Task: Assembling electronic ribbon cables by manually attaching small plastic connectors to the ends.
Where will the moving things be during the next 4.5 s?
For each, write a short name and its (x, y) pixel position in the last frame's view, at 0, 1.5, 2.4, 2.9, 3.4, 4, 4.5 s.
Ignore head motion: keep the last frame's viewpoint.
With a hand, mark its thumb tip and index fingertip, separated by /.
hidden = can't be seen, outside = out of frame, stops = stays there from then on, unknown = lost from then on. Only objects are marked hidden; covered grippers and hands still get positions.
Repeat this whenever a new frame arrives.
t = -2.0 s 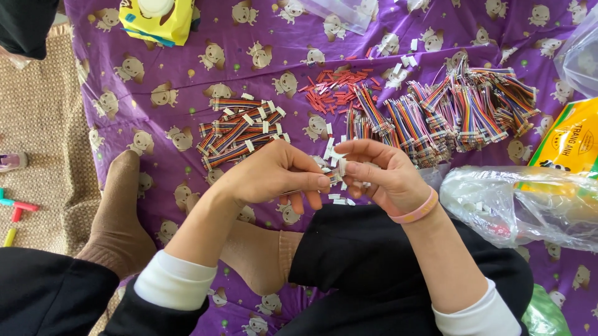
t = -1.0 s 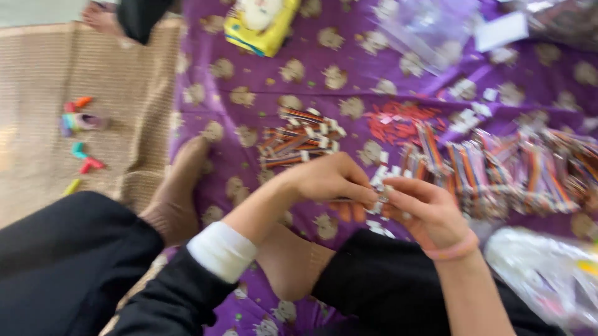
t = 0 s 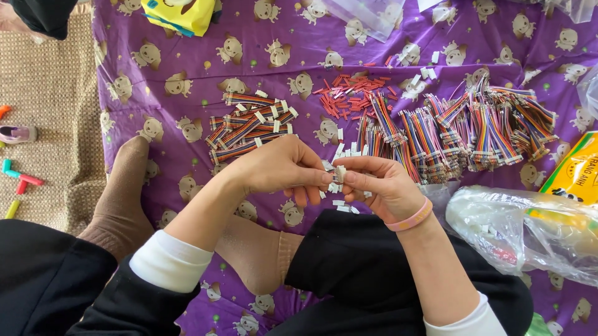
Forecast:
left hand: (322, 181)/(324, 192) (321, 170)/(322, 181) (325, 176)/(324, 194) (319, 177)/(314, 196) (321, 174)/(312, 188) (319, 177)/(318, 192) (324, 171)/(318, 182)
right hand: (350, 179)/(342, 164) (341, 183)/(338, 170) (343, 181)/(341, 170) (338, 176)/(338, 164) (335, 176)/(337, 165) (332, 179)/(332, 168) (338, 172)/(337, 161)

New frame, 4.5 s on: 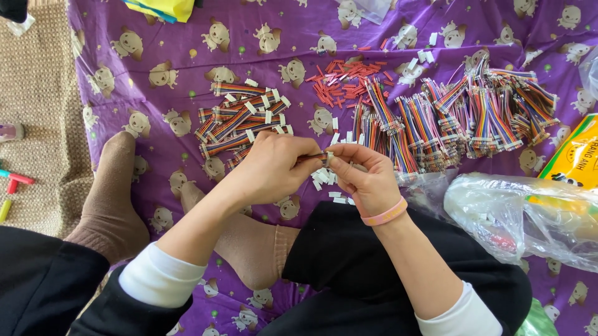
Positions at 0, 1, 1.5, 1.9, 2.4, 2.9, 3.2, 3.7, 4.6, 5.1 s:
rainbow ribbon cable: (308, 158) (308, 159) (215, 94) stops
small white plastic connector: (329, 159) (327, 162) (235, 79) stops
rainbow ribbon cable: hidden hidden (386, 134) (388, 85) (327, 113) (315, 155) (315, 178) (312, 190) (301, 178) (298, 188)
small white plastic connector: hidden hidden hidden hidden hidden hidden hidden hidden (340, 158) (328, 174)
small white plastic connector: hidden hidden hidden hidden hidden hidden hidden hidden (348, 171) (344, 187)
left hand: (315, 161)/(309, 173) (311, 161)/(312, 167) (273, 126)/(275, 103) (309, 144)/(312, 136) (324, 143)/(334, 155) (314, 130)/(327, 128) (330, 157)/(340, 156) (334, 168)/(339, 179) (313, 170)/(322, 172) (312, 184)/(321, 184)
right hand: (330, 161)/(329, 150) (329, 162)/(328, 151) (391, 120)/(412, 111) (401, 99)/(404, 102) (345, 146)/(337, 145) (320, 178)/(318, 178) (350, 150)/(334, 150) (336, 152)/(331, 155) (343, 156)/(334, 137) (333, 174)/(327, 164)

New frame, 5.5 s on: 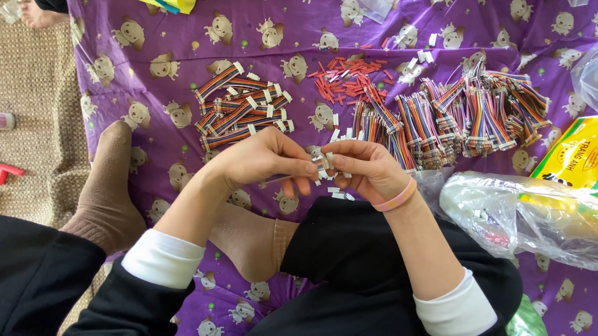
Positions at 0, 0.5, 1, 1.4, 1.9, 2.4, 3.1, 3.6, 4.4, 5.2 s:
rainbow ribbon cable: (293, 175) (291, 175) (297, 168) (298, 170) (300, 168) (301, 166) (307, 169) (305, 160) (308, 157) (313, 153)
left hand: (313, 173)/(319, 175) (310, 174)/(315, 179) (305, 174)/(308, 182) (305, 174)/(309, 184) (305, 172)/(310, 183) (306, 166)/(310, 179) (312, 154)/(316, 169) (308, 162)/(314, 175) (313, 160)/(317, 170) (304, 141)/(306, 149)
right hand: (336, 161)/(327, 150) (336, 165)/(328, 150) (332, 166)/(328, 155) (332, 166)/(327, 155) (332, 164)/(326, 154) (323, 165)/(323, 154) (330, 159)/(329, 148) (325, 159)/(325, 150) (329, 156)/(329, 147) (343, 146)/(342, 142)

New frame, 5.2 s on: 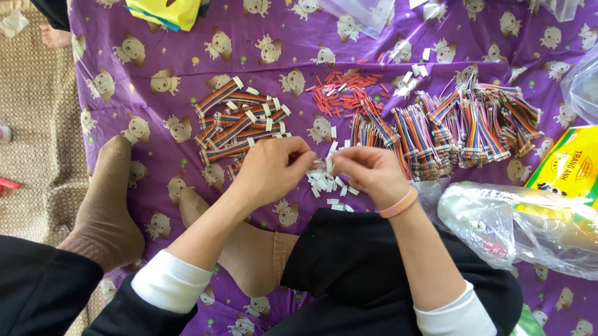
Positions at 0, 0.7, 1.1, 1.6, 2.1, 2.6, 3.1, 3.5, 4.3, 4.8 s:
rainbow ribbon cable: (311, 165) (256, 160) stops
small white plastic connector: (329, 164) (284, 138) (284, 138) (284, 138) (284, 138) (284, 138) (284, 138) (284, 138) hidden hidden
rainbow ribbon cable: (378, 122) (385, 123) (385, 137) (342, 129) (333, 129) (313, 158) (322, 194) (318, 190) (303, 163) (304, 177)
small white plastic connector: hidden hidden hidden hidden hidden hidden hidden hidden (350, 159) (331, 159)
small white plastic connector: hidden hidden hidden hidden hidden hidden hidden hidden (347, 168) (345, 180)
left hand: (302, 156)/(305, 163) (338, 166)/(345, 157) (352, 157)/(355, 150) (346, 149)/(354, 155) (341, 156)/(353, 167) (324, 135)/(335, 135) (343, 176)/(347, 183) (337, 173)/(341, 182) (320, 154)/(328, 159) (320, 169)/(325, 172)
right hand: (340, 159)/(339, 156) (388, 141)/(396, 138) (388, 139)/(391, 135) (342, 161)/(340, 175) (339, 164)/(336, 180) (345, 163)/(339, 167) (343, 153)/(337, 160) (340, 155)/(335, 159) (353, 155)/(342, 128) (339, 160)/(330, 140)

